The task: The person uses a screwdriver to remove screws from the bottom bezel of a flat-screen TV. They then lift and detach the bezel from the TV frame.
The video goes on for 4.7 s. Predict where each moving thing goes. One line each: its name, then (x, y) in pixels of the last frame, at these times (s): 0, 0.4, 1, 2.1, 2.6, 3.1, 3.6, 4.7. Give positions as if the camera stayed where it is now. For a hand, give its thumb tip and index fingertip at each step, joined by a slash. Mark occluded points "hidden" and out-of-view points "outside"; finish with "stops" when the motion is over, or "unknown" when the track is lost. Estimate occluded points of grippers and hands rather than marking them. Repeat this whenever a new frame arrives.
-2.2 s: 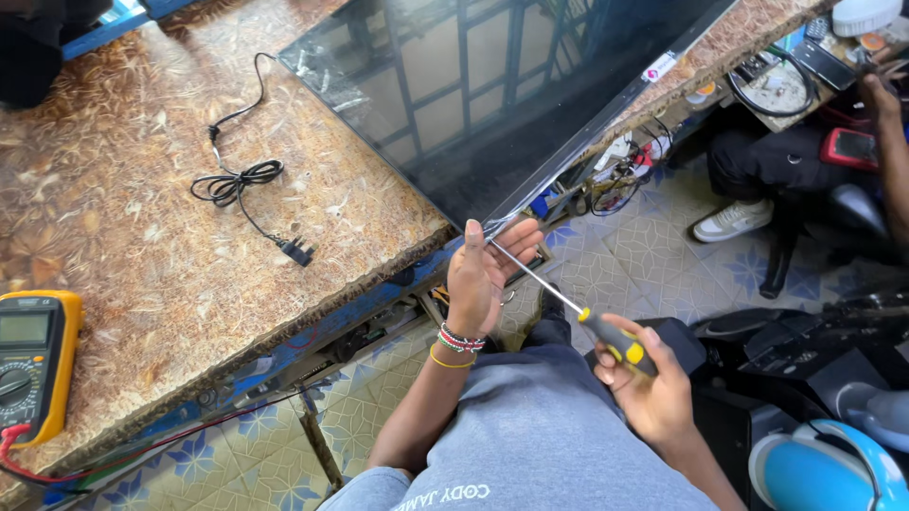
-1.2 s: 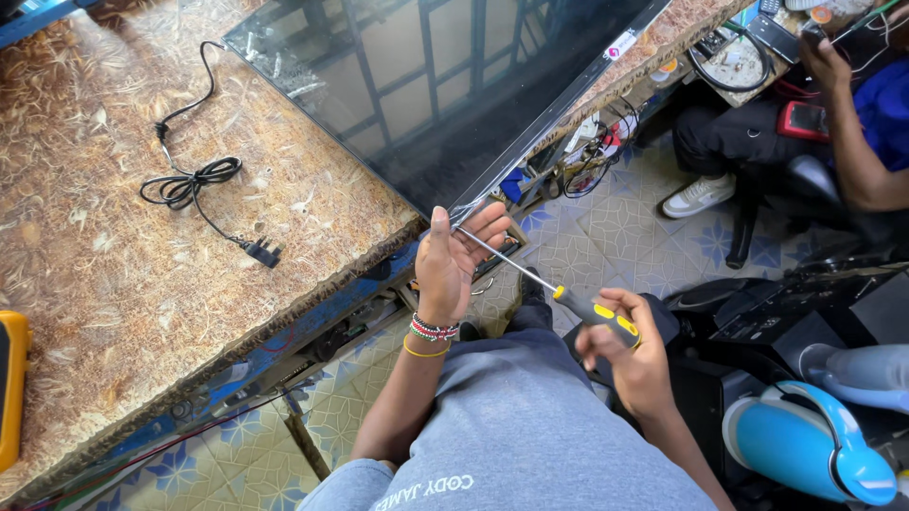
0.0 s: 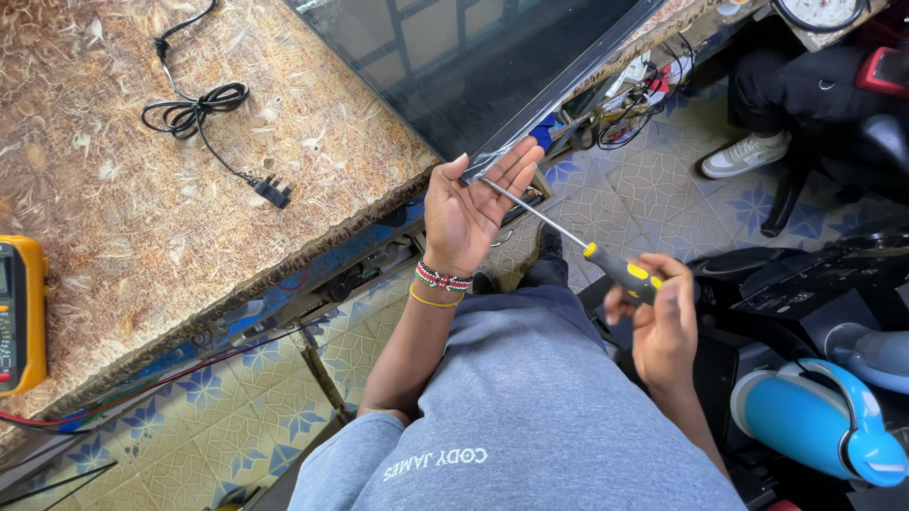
grey and yellow screwdriver: (596, 255) (596, 259) (598, 257) (744, 192) (897, 122) outside (886, 78) outside
flat-screen TV: (466, 50) (466, 50) (466, 50) (466, 50) outside outside outside outside
left hand: (466, 161)/(516, 141) (456, 156)/(513, 143) (447, 155)/(508, 141) (598, 136)/(605, 110) outside outside outside outside
right hand: (672, 287)/(647, 262) (683, 278)/(640, 263) (647, 292)/(651, 265) (822, 204)/(809, 203) outside outside outside outside

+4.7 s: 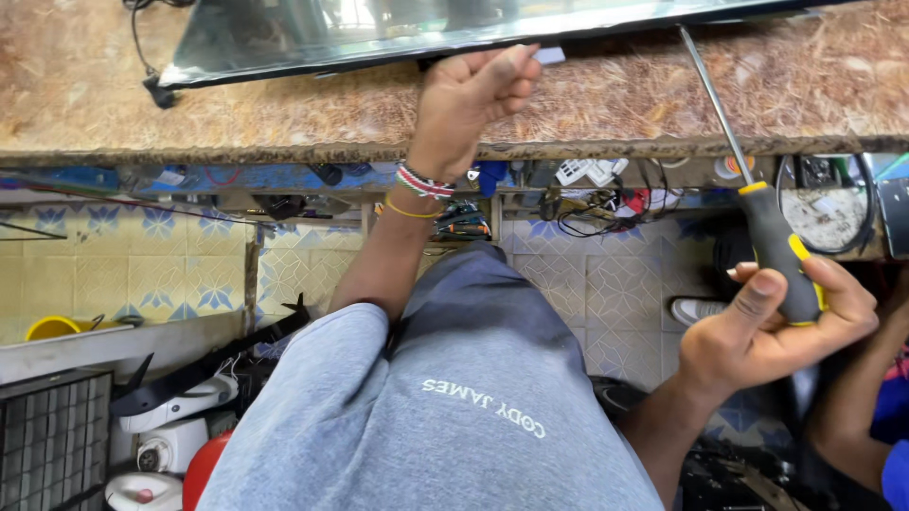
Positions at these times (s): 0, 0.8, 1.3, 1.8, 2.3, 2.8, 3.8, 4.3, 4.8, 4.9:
grey and yellow screwdriver: (756, 196) (539, 191) (527, 206) (473, 206) (483, 206) (459, 207) (478, 265) (483, 263) (477, 264) (476, 266)
flat-screen TV: (454, 23) (451, 20) (402, 4) outside outside outside outside outside stops
left hand: (519, 61)/(532, 56) (523, 64)/(539, 64) (517, 91)/(539, 74) (504, 99)/(541, 61) (501, 97)/(540, 58) (496, 116)/(537, 64) (425, 158)/(466, 143) (418, 118)/(470, 133) stops
right hand: (784, 275)/(807, 270) (572, 272)/(603, 252) (540, 278)/(577, 273) (471, 284)/(511, 282) (484, 284)/(528, 281) (450, 286)/(486, 282) (512, 317)/(467, 307) (472, 301)/(499, 305) (465, 308)/(497, 311) (504, 333)/(484, 309)

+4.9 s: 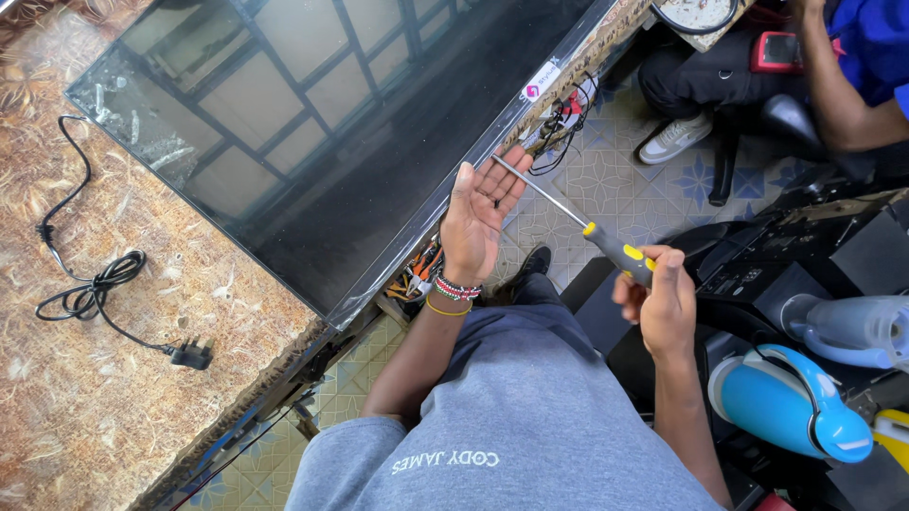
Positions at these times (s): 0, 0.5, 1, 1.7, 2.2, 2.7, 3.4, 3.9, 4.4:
left hand: (463, 168)/(503, 144) (462, 167)/(503, 143) (490, 176)/(503, 146) (494, 197)/(494, 153) (500, 206)/(499, 162) (504, 201)/(494, 167) (503, 178)/(508, 138) (478, 163)/(507, 141) (485, 165)/(508, 144)
right hand: (684, 253)/(631, 258) (661, 258)/(633, 248) (638, 269)/(674, 244) (670, 258)/(644, 241) (658, 264)/(654, 246) (656, 266)/(661, 242) (647, 270)/(663, 244) (646, 275)/(676, 245) (671, 259)/(645, 242)

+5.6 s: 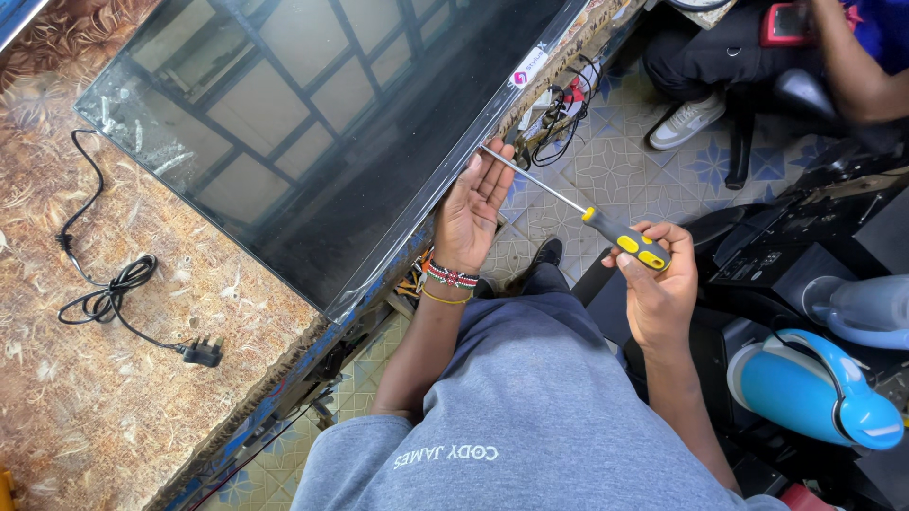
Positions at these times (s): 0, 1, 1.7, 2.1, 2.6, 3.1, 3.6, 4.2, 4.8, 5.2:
left hand: (477, 163)/(492, 143) (479, 158)/(490, 142) (522, 161)/(532, 149) (514, 156)/(532, 137) (506, 159)/(513, 131) (480, 160)/(490, 142) stops
right hand: (621, 256)/(651, 236) (641, 244)/(637, 229) (648, 254)/(654, 228) (662, 246)/(654, 225) (654, 252)/(657, 226) (664, 245)/(652, 219) (637, 256)/(653, 227) (634, 254)/(662, 250) (624, 252)/(654, 243) (623, 252)/(654, 240)

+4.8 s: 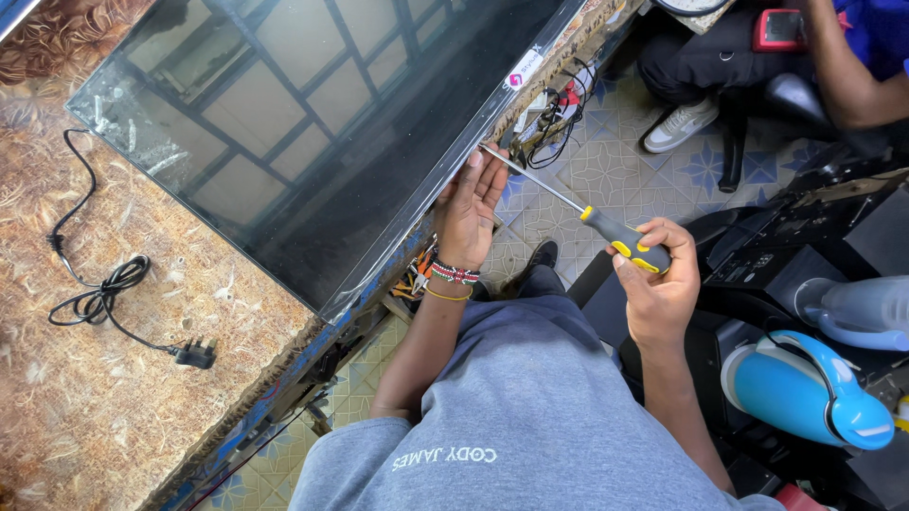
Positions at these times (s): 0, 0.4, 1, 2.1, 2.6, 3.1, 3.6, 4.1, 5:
grey and yellow screwdriver: (592, 217) (592, 217) (595, 217) (619, 159) (618, 108) (612, 108) (601, 117) (602, 127) (613, 141)
left hand: (477, 160)/(483, 145) (475, 158)/(484, 146) (476, 158)/(481, 148) (478, 159)/(478, 152) (484, 151)/(474, 149) (477, 158)/(472, 151) (477, 156)/(474, 147) (479, 156)/(476, 145) (494, 149)/(488, 138)
right hand: (619, 253)/(647, 244) (617, 254)/(648, 241) (622, 253)/(652, 240) (675, 175)/(687, 152) (677, 101)/(676, 74) (670, 97)/(664, 72) (660, 107)/(654, 80) (658, 119)/(654, 93) (667, 142)/(665, 121)

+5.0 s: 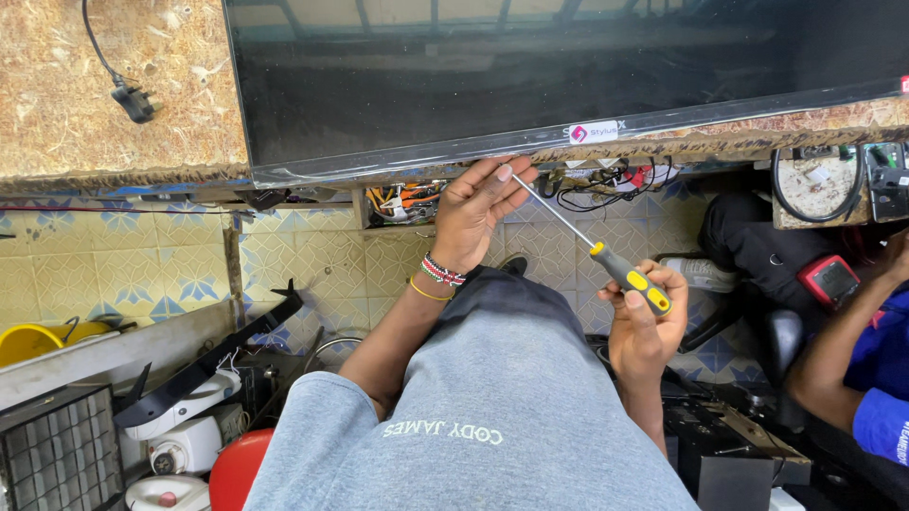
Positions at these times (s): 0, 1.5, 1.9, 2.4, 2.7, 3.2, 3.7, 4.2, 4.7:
grey and yellow screwdriver: (602, 254) (575, 279) (572, 275) (579, 280) (583, 281) (601, 280) (599, 271) (607, 274) (628, 277)
right hand: (634, 295)/(652, 277) (590, 319)/(577, 321) (627, 332)/(594, 290) (587, 320)/(601, 304) (593, 326)/(610, 307) (621, 329)/(634, 306) (619, 320)/(632, 297) (625, 324)/(641, 297) (656, 327)/(662, 297)

